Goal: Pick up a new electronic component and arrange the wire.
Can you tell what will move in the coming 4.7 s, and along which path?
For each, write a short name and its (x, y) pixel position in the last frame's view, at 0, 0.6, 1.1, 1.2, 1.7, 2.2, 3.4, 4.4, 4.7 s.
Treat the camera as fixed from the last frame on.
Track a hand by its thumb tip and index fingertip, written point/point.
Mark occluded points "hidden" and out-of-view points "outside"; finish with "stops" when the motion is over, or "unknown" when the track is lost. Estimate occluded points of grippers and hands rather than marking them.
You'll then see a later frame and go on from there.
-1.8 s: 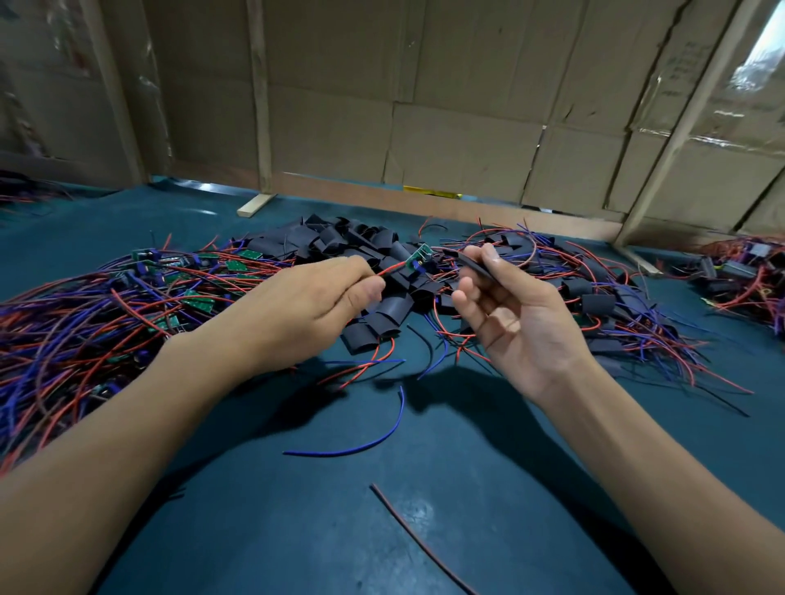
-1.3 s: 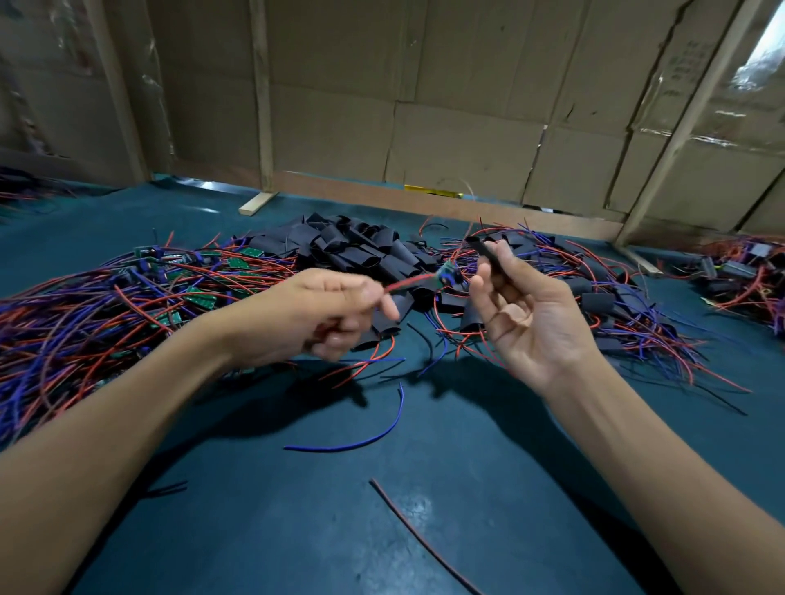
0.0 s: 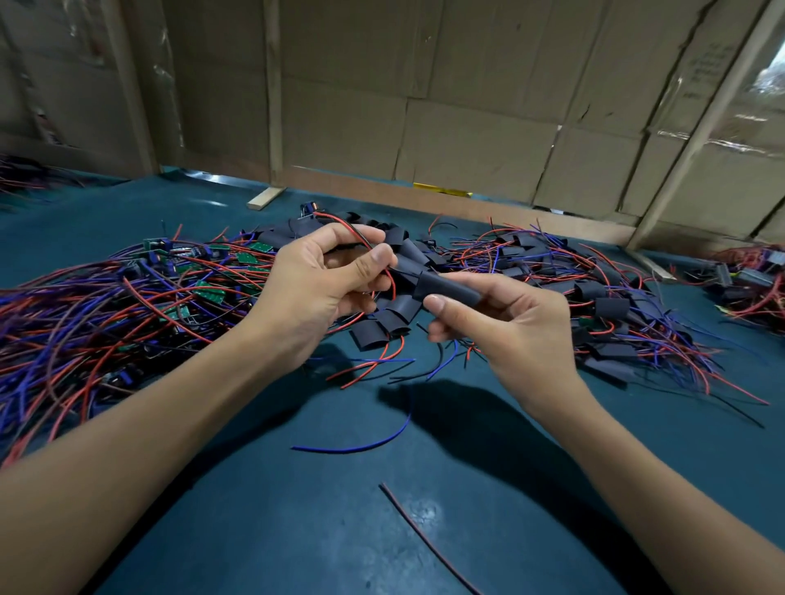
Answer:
small green circuit board with wires: (309, 211) (311, 223) (293, 237) (291, 236) (288, 231) hidden (388, 256) (413, 278) (448, 300)
black heat-shrink sleeve: (446, 290) (450, 291) (449, 293) (448, 292) (451, 291) (484, 277) (480, 320) (480, 321) (464, 329)
left hand: (387, 253)/(383, 239) (401, 277)/(402, 245) (402, 268)/(407, 257) (404, 272)/(407, 258) (413, 270)/(406, 260) (399, 242)/(428, 284) (387, 242)/(385, 250) (418, 266)/(416, 272) (439, 300)/(446, 288)
right hand: (433, 305)/(440, 281) (445, 296)/(443, 293) (443, 304)/(438, 300) (443, 303)/(438, 301) (445, 304)/(429, 293) (479, 285)/(476, 285) (455, 326)/(452, 278) (453, 329)/(454, 236) (440, 340)/(436, 241)

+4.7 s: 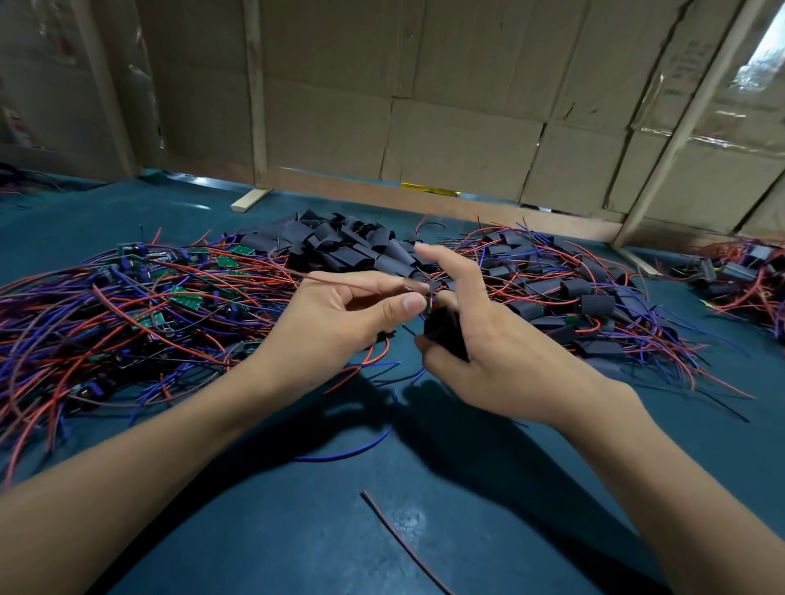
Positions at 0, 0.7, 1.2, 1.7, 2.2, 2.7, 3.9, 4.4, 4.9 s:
small green circuit board with wires: (428, 302) (427, 314) (432, 315) (452, 310) (561, 256) hidden hidden hidden hidden
black heat-shrink sleeve: (445, 331) (439, 328) (446, 329) (462, 325) (567, 256) hidden hidden hidden hidden
small green circuit board with wires: hidden hidden hidden hidden hidden hidden (293, 367) (308, 292) (324, 210)
black heat-shrink sleeve: hidden hidden hidden hidden (379, 333) (379, 333) (388, 371) (419, 330) (492, 267)
left hand: (418, 302)/(426, 290) (422, 315)/(402, 312) (432, 328)/(423, 308) (432, 379)/(452, 318) (346, 307)/(325, 266) (354, 310)/(354, 296) (236, 291)/(238, 266) (315, 372)/(350, 349) (326, 222)/(335, 202)
right hand: (421, 343)/(415, 241) (418, 343)/(421, 244) (428, 344)/(431, 249) (440, 328)/(441, 249) (552, 278)/(554, 199) (516, 297)/(531, 206) (375, 384)/(371, 348) (411, 334)/(415, 294) (483, 264)/(503, 240)

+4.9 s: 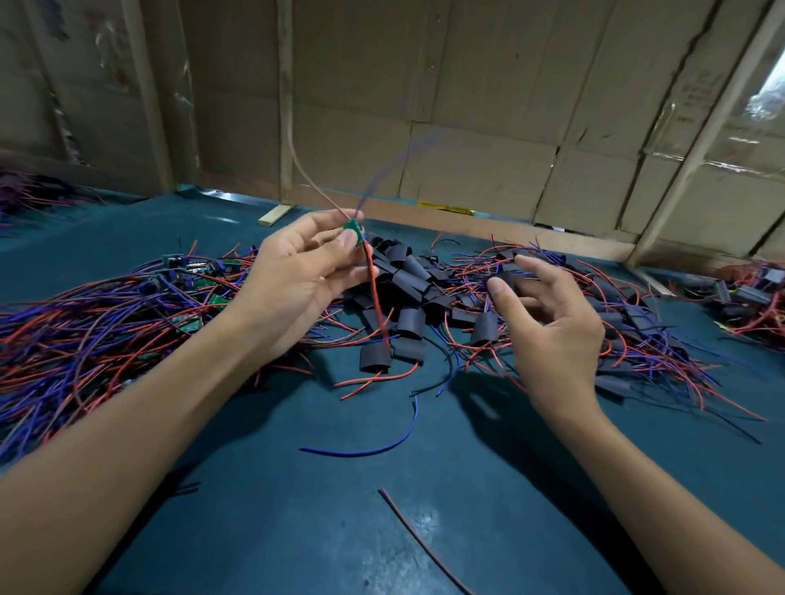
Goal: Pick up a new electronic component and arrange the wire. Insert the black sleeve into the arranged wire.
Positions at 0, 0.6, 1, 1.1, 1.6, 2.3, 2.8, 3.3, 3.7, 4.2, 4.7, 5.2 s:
small green circuit board with wires: (353, 229) (322, 232) (311, 226) (314, 230) (361, 249) (429, 305) (559, 260) hidden hidden hidden hidden hidden
black heat-shrink sleeve: (505, 285) (426, 333) (431, 329) (430, 332) (424, 325) (439, 324) (565, 266) hidden hidden hidden hidden hidden
black heat-shrink sleeve: (375, 357) (375, 357) (375, 357) (375, 357) (375, 357) (375, 357) (375, 357) (379, 379) (380, 383) (412, 337) (482, 282) (524, 285)
left hand: (354, 240)/(363, 222) (338, 240)/(329, 225) (326, 236)/(314, 223) (329, 237)/(316, 224) (365, 258)/(363, 238) (421, 314)/(433, 297) (364, 303)/(364, 301) (310, 314)/(320, 311) (370, 309)/(373, 306) (388, 310)/(409, 306) (391, 330)/(390, 304) (385, 291)/(385, 289)
right hand: (497, 282)/(516, 259) (429, 345)/(433, 295) (436, 340)/(438, 292) (433, 343)/(435, 293) (432, 333)/(433, 289) (441, 318)/(438, 301) (559, 267)/(564, 251) (402, 376)/(364, 348) (394, 381)/(375, 354) (431, 322)/(422, 334) (496, 276)/(476, 279) (541, 279)/(525, 293)

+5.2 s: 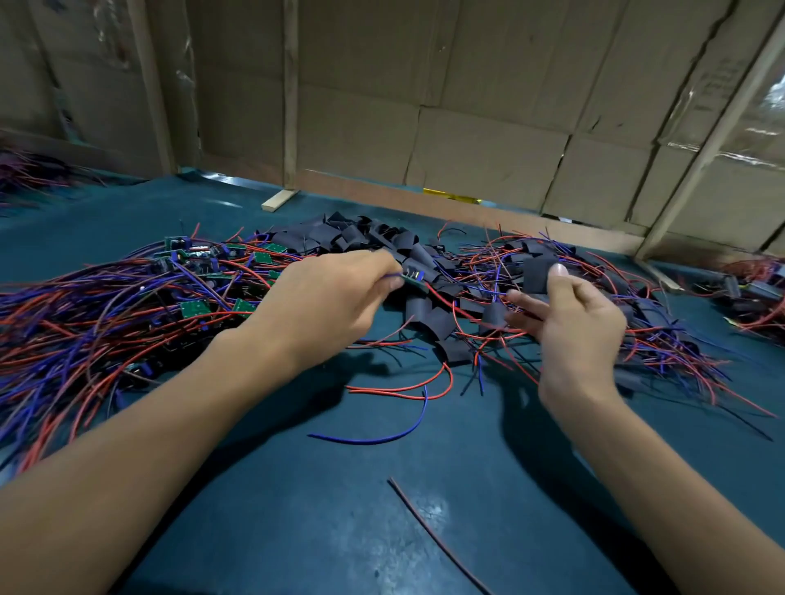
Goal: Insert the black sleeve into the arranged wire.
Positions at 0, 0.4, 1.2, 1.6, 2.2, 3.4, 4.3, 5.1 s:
small green circuit board with wires: (413, 278) (311, 197) (279, 235) (282, 236) (325, 246) (424, 283) (436, 286) (438, 289)
black heat-shrink sleeve: (538, 275) (472, 284) (414, 326) (418, 321) (455, 296) (457, 297) stops
left hand: (395, 278)/(393, 276) (330, 199)/(372, 225) (315, 216)/(340, 231) (332, 221)/(359, 213) (393, 230)/(422, 216) (416, 259)/(419, 261) (427, 272)/(429, 278) (427, 276)/(434, 275)
right hand: (554, 269)/(537, 283) (486, 279)/(475, 278) (413, 344)/(405, 306) (409, 343)/(410, 308) (448, 311)/(451, 300) (474, 302)/(457, 274) (458, 323)/(457, 274) (457, 315)/(457, 277)

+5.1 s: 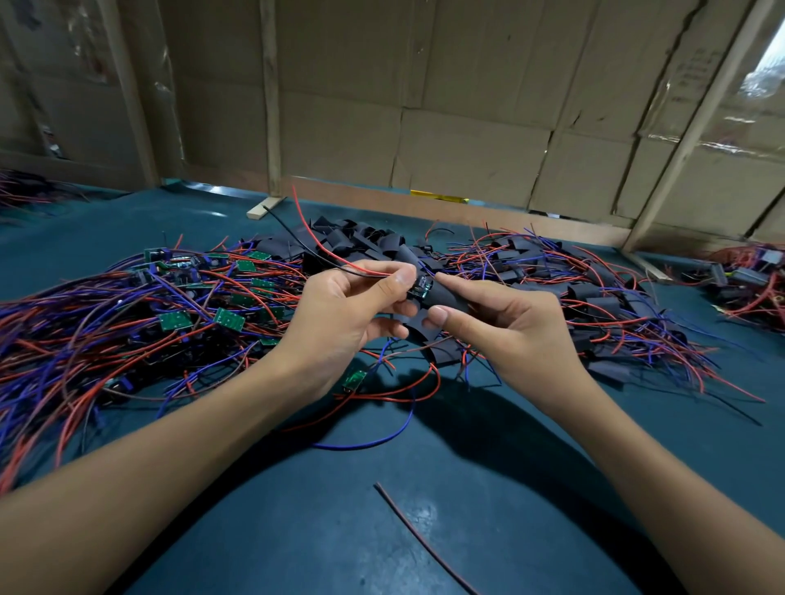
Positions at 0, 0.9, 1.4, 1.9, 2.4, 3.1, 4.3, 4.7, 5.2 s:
small green circuit board with wires: (420, 288) (427, 280) (430, 295) (580, 226) hidden hidden hidden hidden hidden
black heat-shrink sleeve: (444, 297) (448, 296) (447, 304) (589, 234) hidden hidden hidden hidden hidden
small green circuit board with wires: (355, 380) (355, 380) (355, 380) (355, 380) (362, 334) (354, 213) hidden hidden hidden
black heat-shrink sleeve: hidden hidden hidden (445, 352) (447, 349) (456, 312) (424, 313) (449, 301) (430, 320)
left hand: (408, 275)/(416, 275) (416, 289)/(427, 267) (423, 296)/(419, 292) (384, 374)/(366, 346) (381, 347)/(409, 307) (349, 211)/(357, 191) (419, 280)/(447, 315) (396, 263)/(412, 281) (388, 257)/(392, 260)
right hand: (440, 314)/(440, 275) (437, 316)/(441, 260) (428, 317)/(435, 270) (583, 230)/(585, 202) (463, 360)/(427, 344) (457, 326)/(455, 292) (427, 330)/(410, 306) (452, 307)/(432, 300) (444, 322)/(428, 297)

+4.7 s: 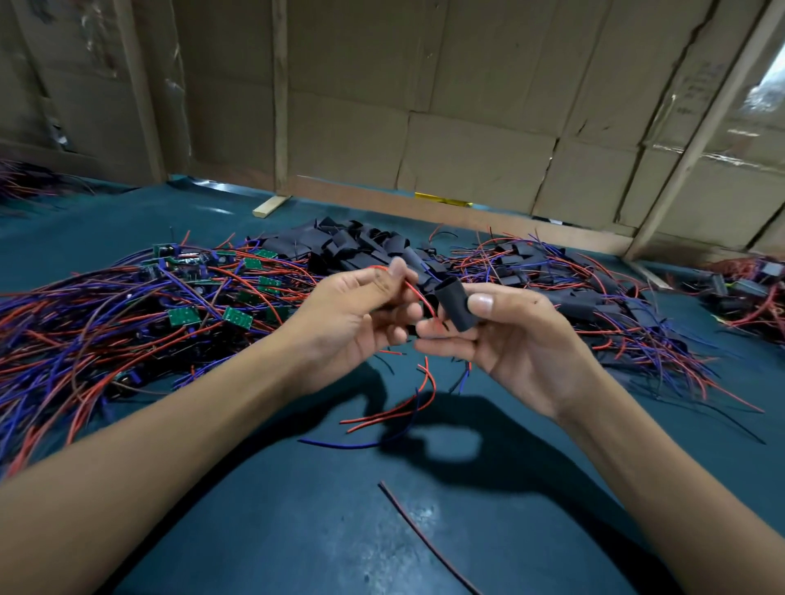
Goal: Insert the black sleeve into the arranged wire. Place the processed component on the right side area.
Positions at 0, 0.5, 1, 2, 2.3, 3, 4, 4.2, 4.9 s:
small green circuit board with wires: hidden hidden hidden hidden (372, 293) (417, 282) (421, 279) (424, 285) (433, 296)
black heat-shrink sleeve: (456, 304) (438, 322) (444, 311) (470, 294) (470, 303) (448, 300) (442, 295) (440, 298) (444, 303)
left hand: (404, 265)/(419, 284) (396, 259)/(399, 263) (394, 261)/(396, 261) (380, 259)/(431, 319) (380, 279)/(395, 302) (413, 283)/(415, 273) (408, 279)/(419, 275) (411, 284)/(418, 278) (422, 297)/(422, 287)
right hand: (459, 310)/(439, 303) (451, 324)/(435, 300) (457, 318)/(439, 301) (478, 303)/(472, 290) (482, 311)/(473, 294) (454, 311)/(464, 284) (451, 309)/(463, 276) (451, 313)/(459, 276) (448, 320)/(458, 284)

